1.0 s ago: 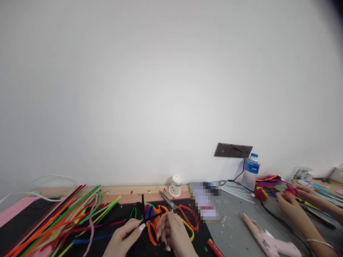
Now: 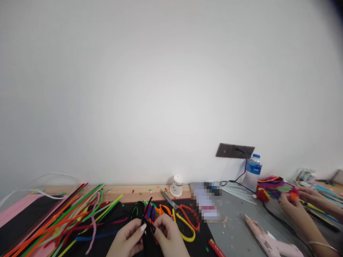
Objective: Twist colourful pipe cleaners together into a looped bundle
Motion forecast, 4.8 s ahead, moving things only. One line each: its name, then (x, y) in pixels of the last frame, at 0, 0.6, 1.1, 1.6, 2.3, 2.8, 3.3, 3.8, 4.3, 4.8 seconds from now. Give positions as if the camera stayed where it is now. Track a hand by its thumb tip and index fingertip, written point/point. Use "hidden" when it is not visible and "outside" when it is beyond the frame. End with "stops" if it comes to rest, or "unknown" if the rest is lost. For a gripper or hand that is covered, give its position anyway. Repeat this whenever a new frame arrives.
black pipe cleaner bundle: (147, 226) (146, 228) (146, 227) (146, 226) (148, 227) (150, 225) (150, 229) (155, 233) (151, 225) (152, 225)
left hand: (148, 226)/(147, 228) (149, 225)/(145, 231) (145, 222)/(140, 235) (145, 223)/(145, 225) (147, 224)/(148, 223) (147, 232)/(153, 219) (151, 227)/(152, 233) (157, 237)/(151, 250) (149, 225)/(142, 239) (150, 226)/(142, 242)
right hand: (153, 229)/(155, 232) (153, 229)/(158, 233) (152, 231)/(155, 233) (149, 237)/(151, 237) (156, 223)/(158, 229) (160, 218)/(164, 225) (158, 218)/(163, 226) (160, 217)/(164, 222) (159, 219)/(162, 223) (163, 222)/(164, 228)

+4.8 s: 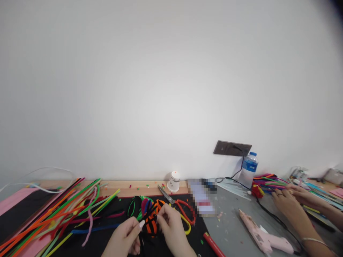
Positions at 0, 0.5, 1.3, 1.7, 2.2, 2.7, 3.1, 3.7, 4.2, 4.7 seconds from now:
black pipe cleaner bundle: (148, 220) (148, 217) (144, 215) (141, 215) (146, 218) (148, 219) (147, 220) (149, 220) (148, 219) (147, 218)
left hand: (146, 220)/(138, 236) (145, 218)/(137, 235) (139, 217)/(132, 231) (136, 214)/(131, 230) (143, 217)/(136, 234) (144, 220)/(136, 238) (144, 221)/(135, 238) stops
right hand: (160, 217)/(160, 222) (160, 216)/(161, 222) (158, 222)/(160, 218) (153, 228)/(149, 235) (161, 215)/(160, 220) (163, 215)/(164, 222) (160, 217)/(159, 218) (161, 212)/(162, 218) (159, 211)/(162, 220) (157, 214)/(159, 217)

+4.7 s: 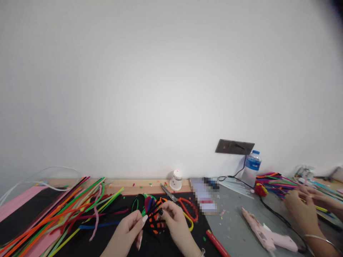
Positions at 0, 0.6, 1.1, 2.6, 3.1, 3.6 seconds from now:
black pipe cleaner bundle: (150, 214) (146, 212) (152, 219) (149, 236) (150, 239) (152, 233)
left hand: (149, 215)/(140, 231) (144, 211)/(138, 224) (152, 219)/(144, 231) unknown
right hand: (160, 211)/(161, 213) (162, 207)/(159, 214) (155, 215)/(160, 218) (145, 241)/(152, 238) (147, 234)/(152, 233) (154, 218)/(158, 222)

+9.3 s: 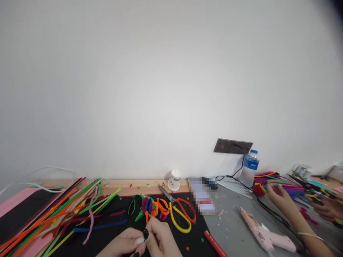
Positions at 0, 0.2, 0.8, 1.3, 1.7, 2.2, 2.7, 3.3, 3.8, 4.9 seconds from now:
black pipe cleaner bundle: (145, 238) (144, 240) (142, 245) (136, 233) (134, 230) (135, 214) (131, 211) stops
red and yellow scissors: (176, 203) (176, 203) (176, 203) (175, 204) (176, 204) (177, 198) (159, 213) (154, 222) (152, 225) (158, 220)

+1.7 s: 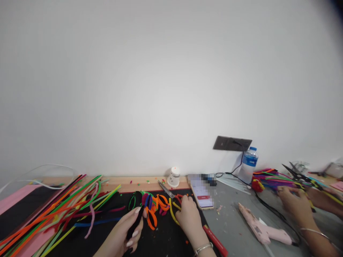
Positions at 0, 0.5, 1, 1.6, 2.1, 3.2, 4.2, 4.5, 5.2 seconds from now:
black pipe cleaner bundle: (135, 224) (136, 209) (131, 206) (131, 206) (130, 206) (131, 208) (117, 231) (122, 216) (125, 216)
red and yellow scissors: (175, 200) (177, 194) (159, 208) (154, 217) (152, 219) (158, 215) (151, 226) (153, 218) (152, 223)
left hand: (141, 207)/(144, 215) (140, 208)/(141, 213) (132, 206)/(133, 210) (131, 208)/(133, 212) (126, 211)/(133, 205) (136, 205)/(136, 218) (120, 229)/(115, 234) (128, 210)/(125, 221) (130, 209)/(127, 219)
right hand: (185, 212)/(182, 203) (180, 204)/(181, 201) (159, 222)/(166, 213) (152, 231)/(160, 225) (150, 233)/(159, 229) (158, 227)/(164, 224) (149, 243)/(159, 229) (153, 236)/(162, 223) (155, 232)/(161, 231)

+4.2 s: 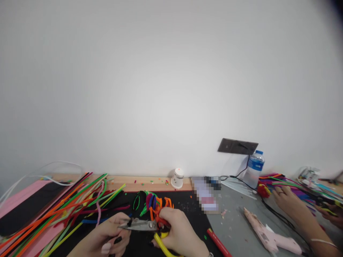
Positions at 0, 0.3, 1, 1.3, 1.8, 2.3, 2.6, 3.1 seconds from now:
black pipe cleaner bundle: (123, 230) (128, 216) (131, 215) (129, 213) (136, 209) (138, 211) (140, 212) (143, 211)
red and yellow scissors: (156, 227) (158, 219) (157, 224) (158, 219) (158, 218) (159, 220) (160, 221) (165, 211)
left hand: (126, 228)/(122, 233) (134, 210)/(131, 221) (135, 209)/(133, 219) (136, 203)/(136, 212) (140, 206)/(139, 218) (141, 209)/(138, 224) (144, 210)/(142, 223) (145, 209)/(146, 219)
right hand: (154, 243)/(163, 230) (157, 237)/(166, 224) (159, 233)/(165, 232) (156, 239)/(163, 224) (155, 236)/(163, 226) (157, 235)/(164, 229) (164, 229)/(166, 230) (167, 217)/(170, 217)

